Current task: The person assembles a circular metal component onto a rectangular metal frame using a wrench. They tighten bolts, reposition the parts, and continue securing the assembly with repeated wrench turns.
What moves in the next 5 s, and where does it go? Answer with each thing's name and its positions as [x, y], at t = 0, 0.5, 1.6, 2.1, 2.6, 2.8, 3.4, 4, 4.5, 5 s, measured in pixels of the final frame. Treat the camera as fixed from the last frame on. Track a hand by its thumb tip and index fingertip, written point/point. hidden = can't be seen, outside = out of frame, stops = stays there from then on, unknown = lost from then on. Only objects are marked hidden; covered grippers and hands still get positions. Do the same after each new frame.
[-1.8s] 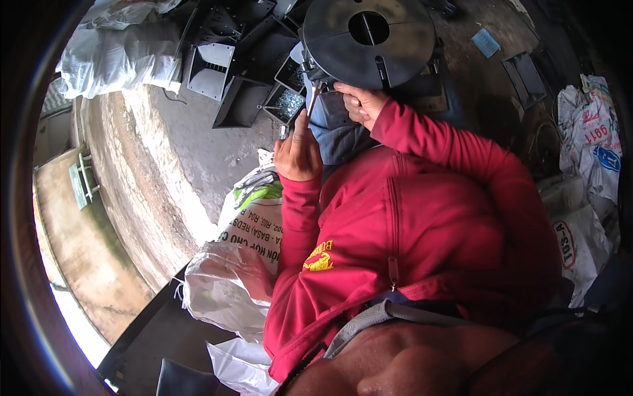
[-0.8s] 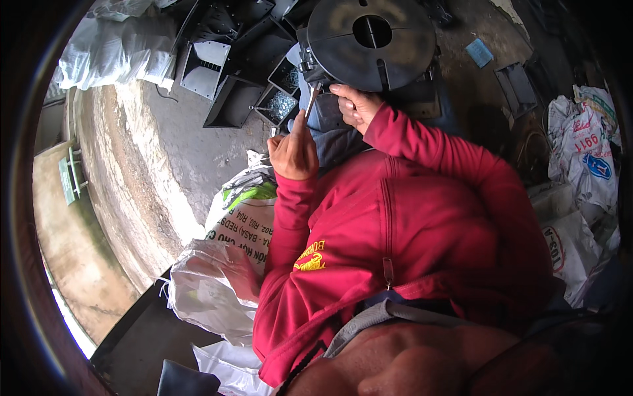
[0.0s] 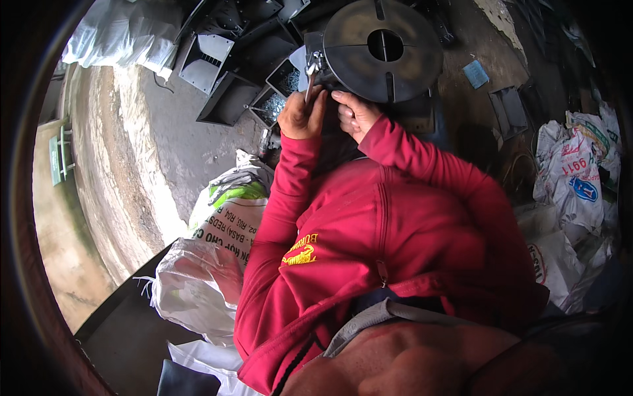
silver combination wrench: [309, 91] [314, 96] [312, 93] [310, 90] [314, 95] [312, 92] [314, 94] [307, 90] [320, 147] [343, 128]
black metal frame with round slotted plate: [378, 75] [382, 73] [384, 71] [386, 72] [388, 70] [390, 70] [388, 69] [382, 72] stops
left hand: [326, 96]/[315, 94] [327, 96]/[312, 92] [325, 98]/[316, 90] [324, 96]/[311, 96] [326, 97]/[315, 90] [326, 98]/[317, 94] [324, 100]/[314, 96] [322, 96]/[315, 93] [319, 134]/[336, 138] [340, 115]/[357, 128]
right hand: [336, 93]/[345, 101] [336, 92]/[347, 103] [336, 94]/[344, 100] [337, 95]/[347, 100] [338, 92]/[347, 99] [341, 91]/[349, 103] [341, 90]/[351, 105] [338, 91]/[349, 103] [342, 91]/[350, 111] [347, 88]/[358, 117]

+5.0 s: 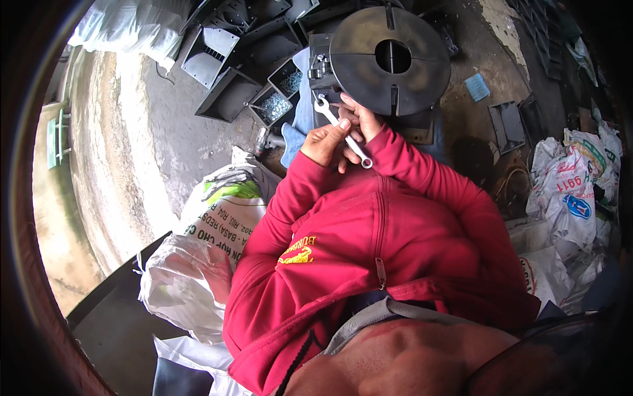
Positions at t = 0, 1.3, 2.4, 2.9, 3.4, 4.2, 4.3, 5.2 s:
silver combination wrench: [343, 133] [352, 124] [320, 135] [320, 128] [343, 127] [342, 122] [315, 130] [302, 133]
left hand: [342, 120]/[357, 134] [355, 113]/[364, 127] [322, 123]/[323, 135] [321, 110]/[323, 122] [336, 110]/[349, 119] [332, 106]/[337, 116] [319, 106]/[322, 117] [312, 111]/[312, 123]
right hand: [351, 93]/[359, 123] [359, 90]/[334, 109] [352, 90]/[348, 111] [351, 91]/[330, 104] [353, 90]/[349, 113] [354, 89]/[343, 108] [350, 92]/[341, 107] [350, 94]/[349, 110]

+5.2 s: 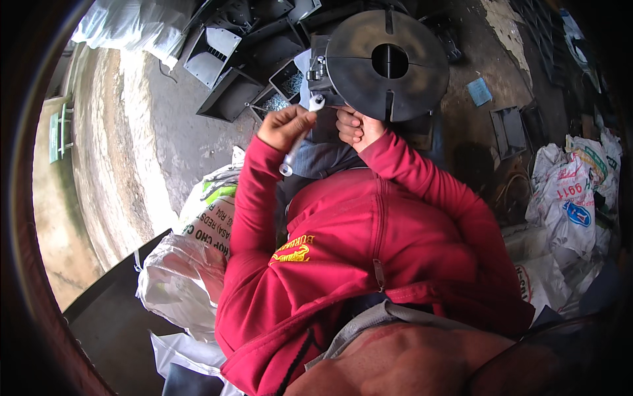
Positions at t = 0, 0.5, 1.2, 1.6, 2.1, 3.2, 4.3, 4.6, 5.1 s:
silver combination wrench: [301, 136] [298, 127] [344, 128] [309, 139] [346, 123] [306, 139] [345, 123] [298, 127] [341, 126]
left hand: [311, 114]/[310, 126] [309, 107]/[311, 118] [330, 108]/[340, 117] [311, 119]/[311, 131] [330, 105]/[337, 113] [313, 114]/[316, 124] [328, 104]/[337, 110] [313, 103]/[312, 116] [327, 105]/[336, 114]
right hand: [350, 98]/[348, 113] [349, 96]/[364, 114] [339, 99]/[358, 116] [342, 97]/[356, 110] [344, 94]/[352, 111] [343, 96]/[362, 114] [345, 89]/[336, 107] [343, 97]/[360, 115] [350, 92]/[346, 114]

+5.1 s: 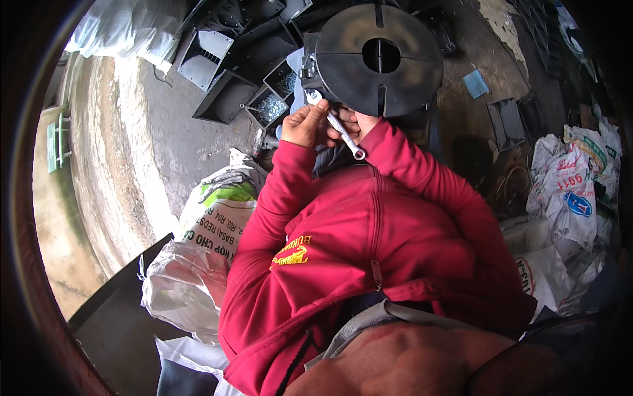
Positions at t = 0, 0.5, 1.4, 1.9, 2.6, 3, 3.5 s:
silver combination wrench: [335, 125] [279, 106] hidden hidden [320, 145] [388, 145] [387, 144]
black metal frame with round slotted plate: [374, 79] [365, 72] [347, 71] [354, 73] [371, 65] stops
handful of small silver nuts and bolts: hidden hidden hidden hidden [436, 138] [415, 151] [407, 161]
left hand: [320, 104]/[330, 112] [294, 91]/[289, 104] [275, 95]/[268, 75] [282, 91]/[277, 66] [350, 138]/[355, 128] [397, 146]/[406, 132] [395, 146]/[399, 131]
right hand: [344, 90]/[340, 112] [332, 84]/[329, 103] [396, 113]/[414, 49] [396, 103]/[404, 52] [457, 105]/[423, 98] [439, 106]/[389, 100] [414, 118]/[377, 114]

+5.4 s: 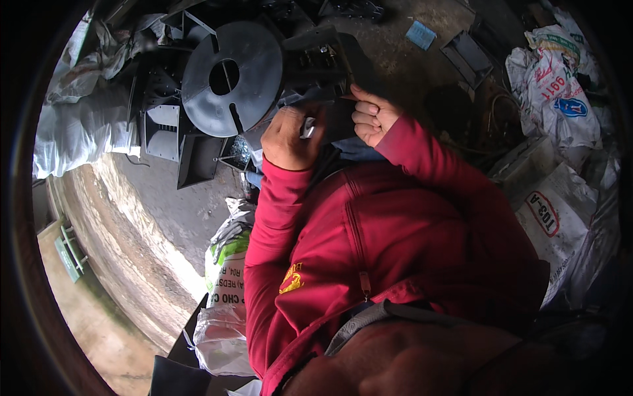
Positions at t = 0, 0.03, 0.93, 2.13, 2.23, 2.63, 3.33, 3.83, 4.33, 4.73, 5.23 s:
silver combination wrench: [307, 129] [309, 130] [311, 119] [301, 120] [284, 151] [310, 126] [313, 111] [321, 100] [337, 98] [343, 108] [350, 107]
black metal frame with round slotted plate: [272, 87] [273, 88] [284, 81] [281, 79] [282, 81] [278, 80] [280, 81] [283, 78] [293, 80] stops
left hand: [317, 116]/[313, 104] [319, 114]/[316, 103] [325, 100]/[336, 85] [322, 108]/[313, 94] [313, 135]/[312, 129] [308, 144]/[297, 117] [304, 130]/[305, 104] [328, 100]/[321, 92] [340, 99]/[336, 88] [342, 105]/[344, 89] [343, 103]/[342, 87]
right hand: [357, 87]/[348, 96] [356, 88]/[351, 98] [344, 89]/[344, 96] [337, 88]/[340, 102] [334, 90]/[343, 106] [334, 89]/[345, 105] [337, 90]/[344, 105] [340, 89]/[343, 103] [350, 96]/[349, 108] [352, 99]/[347, 105] [349, 101]/[340, 103]

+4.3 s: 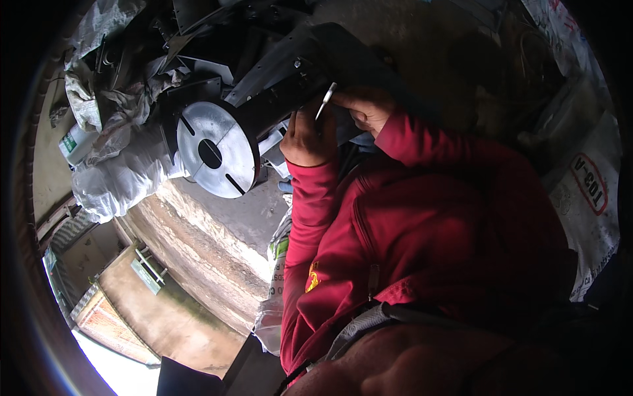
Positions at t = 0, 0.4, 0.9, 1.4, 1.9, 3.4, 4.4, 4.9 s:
silver combination wrench: [322, 107] [332, 114] [339, 110] [314, 120] [316, 115] [359, 90] [370, 88] [368, 95]
black metal frame with round slotted plate: [262, 119] [264, 120] [265, 117] [263, 117] [263, 116] [280, 100] [286, 91] [283, 112]
left hand: [327, 106]/[317, 98] [332, 110]/[325, 97] [332, 108]/[322, 95] [312, 134]/[307, 117] [309, 132]/[310, 112] [345, 103]/[338, 90] [353, 88]/[341, 92] [353, 93]/[345, 89]
right hand: [338, 98]/[342, 109] [342, 99]/[340, 106] [340, 102]/[335, 105] [339, 91]/[354, 110] [340, 92]/[355, 109] [367, 82]/[365, 84] [372, 70]/[374, 76] [367, 81]/[361, 87]

